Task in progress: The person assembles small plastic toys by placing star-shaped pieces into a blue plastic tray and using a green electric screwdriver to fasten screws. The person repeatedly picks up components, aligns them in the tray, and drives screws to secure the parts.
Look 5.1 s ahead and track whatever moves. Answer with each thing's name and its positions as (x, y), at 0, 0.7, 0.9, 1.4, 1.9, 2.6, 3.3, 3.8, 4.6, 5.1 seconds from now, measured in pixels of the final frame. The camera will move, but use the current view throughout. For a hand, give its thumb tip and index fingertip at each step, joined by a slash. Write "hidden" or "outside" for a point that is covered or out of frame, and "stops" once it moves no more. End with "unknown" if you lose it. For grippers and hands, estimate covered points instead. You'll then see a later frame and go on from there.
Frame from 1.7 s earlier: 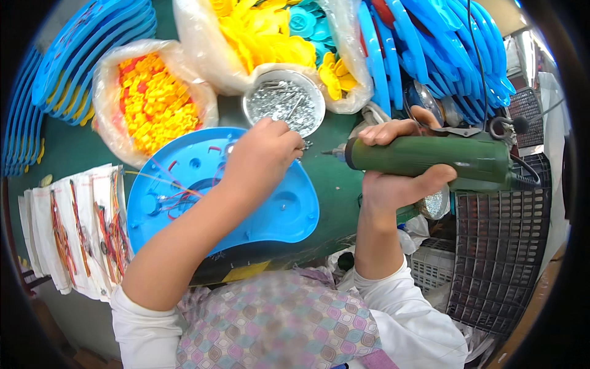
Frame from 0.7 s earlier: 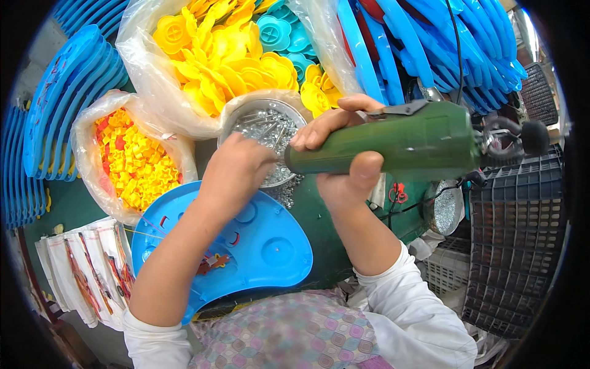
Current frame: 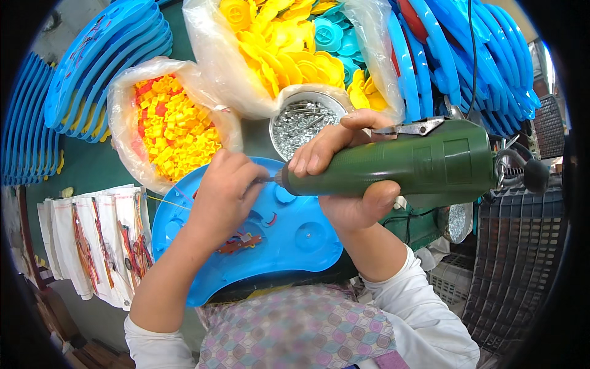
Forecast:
green electric screwdriver: (392, 166) (369, 172) (371, 173) (363, 171) (367, 156) (350, 129) (362, 136) (338, 114) (350, 162) (345, 162)
left hand: (260, 187)/(262, 179) (250, 199)/(247, 189) (257, 199)/(254, 188) (257, 196)/(253, 185) (257, 190)/(255, 181) (257, 189)/(258, 180) (259, 189)/(260, 178) (257, 192)/(254, 183) (254, 196)/(253, 185) (253, 198)/(245, 186)
right hand: (406, 195)/(341, 104) (386, 207)/(319, 111) (400, 210)/(327, 114) (371, 204)/(311, 110) (359, 177)/(326, 107) (326, 165)/(292, 104) (355, 156)/(315, 100) (328, 164)/(268, 98) (396, 206)/(297, 104) (392, 205)/(294, 104)

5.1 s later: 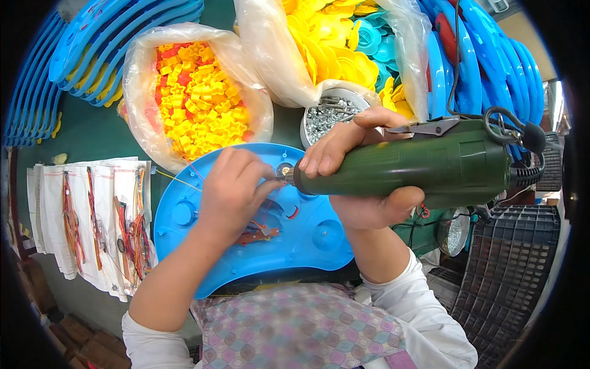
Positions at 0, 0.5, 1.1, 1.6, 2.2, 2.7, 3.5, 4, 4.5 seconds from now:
green electric screwdriver: (408, 166) (409, 165) (406, 166) (392, 153) (447, 155) (424, 127) stops
left hand: (273, 187)/(268, 174) (274, 187)/(273, 177) (269, 188)/(264, 172) (271, 186)/(266, 175) (258, 178)/(259, 168) (214, 195)/(218, 188) (217, 212)/(204, 212) (233, 204)/(243, 214) (224, 207)/(220, 189)
right hand: (439, 211)/(359, 100) (443, 208)/(364, 98) (428, 207)/(353, 99) (391, 189)/(327, 110) (458, 147)/(434, 123) (389, 164)/(420, 149) (245, 229)/(254, 217) (251, 224)/(246, 210) (240, 204)/(225, 197)

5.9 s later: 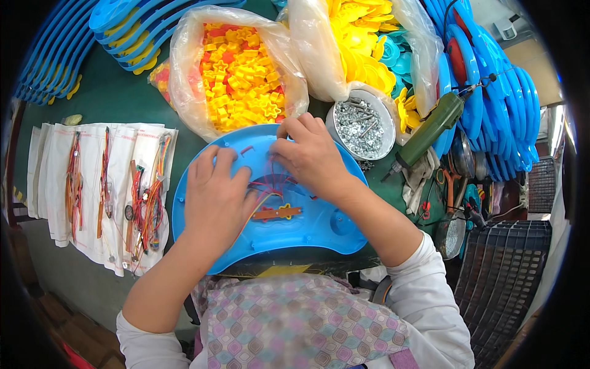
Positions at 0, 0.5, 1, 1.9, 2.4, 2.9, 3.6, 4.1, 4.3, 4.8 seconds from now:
blue plastic tray: (272, 192) (272, 192) (272, 192) (275, 193) outside outside outside stops
brown circuit board with wires and speaker: (277, 213) (277, 214) (277, 215) (276, 215) (153, 22) outside outside stops
yellow plastic flower: hidden hidden hidden hidden hidden (403, 95) (191, 230) (198, 228) (205, 223) (194, 224)
teal plastic flower: hidden hidden hidden hidden hidden hidden hidden (379, 48) (383, 51) (335, 218)
left hand: (248, 193)/(245, 175) (265, 179)/(264, 162) (263, 179)/(269, 159) (176, 224)/(163, 200) (43, 134)/(44, 114) (83, 19)/(87, 19) (196, 241)/(190, 201) (214, 253)/(205, 205) (221, 247)/(214, 200) (243, 254)/(244, 216)
right hand: (277, 157)/(278, 151) (283, 157)/(281, 155) (290, 165)/(287, 156) (298, 180)/(303, 174) (395, 112)/(406, 97) (399, 110)/(399, 99) (368, 56)/(382, 45) (366, 58)/(382, 46) (373, 60)/(387, 47) (342, 217)/(333, 190)

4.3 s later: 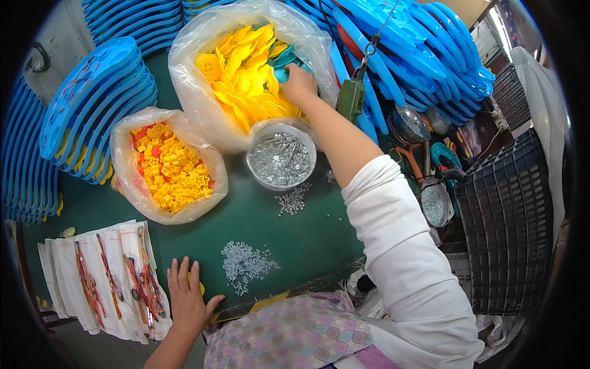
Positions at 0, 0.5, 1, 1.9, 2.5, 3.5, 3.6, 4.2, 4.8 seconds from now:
teal plastic flower: (284, 73) (297, 243) (291, 249) (291, 249) hidden hidden hidden hidden hidden
blue plastic tray: (387, 20) (387, 20) (387, 20) (274, 178) (235, 242) (237, 245) (236, 246) (223, 250) (223, 250)
left hand: (218, 300)/(194, 265) (234, 300)/(216, 270) (261, 269)/(260, 252) (203, 280)/(194, 246) (179, 303)/(163, 286) (214, 298)/(193, 283) (225, 303)/(209, 287) (160, 190)/(155, 182) (168, 191)/(163, 181)
right hand: (280, 85)/(288, 66) (301, 240)/(282, 221) (399, 48)/(414, 38) (293, 293)/(304, 278) (302, 238)/(298, 212) (308, 236)/(306, 198) (309, 237)/(306, 197) (207, 184)/(208, 171) (244, 257)/(232, 247)

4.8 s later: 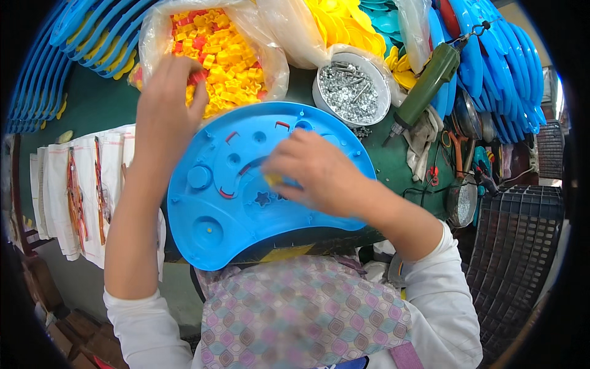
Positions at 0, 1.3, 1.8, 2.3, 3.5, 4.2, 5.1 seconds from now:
small yellow star piece: (272, 177) (279, 189) stops
small red star piece: (197, 77) (256, 190) stops
left hand: (206, 89)/(203, 74) (238, 213)/(239, 198) (238, 222)/(236, 213) (258, 209)/(259, 200) (255, 201)/(257, 193) (255, 198)/(254, 193) (247, 191)/(248, 186)
right hand: (279, 192)/(270, 176) (273, 228)/(274, 224) (280, 232)/(280, 227) (282, 192)/(282, 187) (284, 182)/(287, 178) (281, 181)/(281, 174) (437, 89)/(422, 80)

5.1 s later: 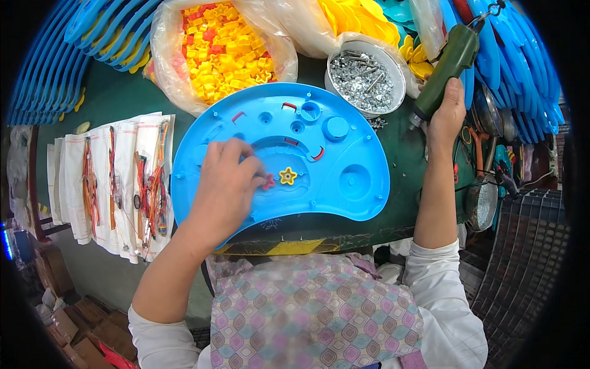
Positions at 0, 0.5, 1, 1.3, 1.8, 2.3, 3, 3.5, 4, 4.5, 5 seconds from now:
green electric screwdriver: (446, 72) (441, 160) (381, 233) (401, 252) (368, 299) (393, 245) (399, 249) (422, 251) (446, 242) (453, 206) (448, 204)
brown circuit board with wires and speaker: (113, 184) (113, 184) (113, 184) (113, 184) (113, 184) (122, 185) (70, 196) (47, 220) (223, 153) (267, 171) (287, 176)
left hand: (256, 181)/(257, 175) (259, 181)/(257, 174) (267, 200)/(267, 190) (285, 239)/(289, 231) (278, 232)/(271, 215) (119, 205)/(114, 201) (69, 203)/(75, 202) (40, 231)/(39, 214) (213, 173)/(217, 166) (264, 182)/(270, 168) (274, 185)/(276, 173)
right hand: (453, 78)/(438, 70) (507, 184)/(379, 87) (388, 288)/(310, 200) (443, 303)/(353, 183) (421, 341)/(342, 195) (448, 298)/(370, 140) (453, 300)/(373, 142) (465, 291)/(390, 152) (483, 295)/(415, 144) (495, 268)/(417, 115) (476, 273)/(402, 115)

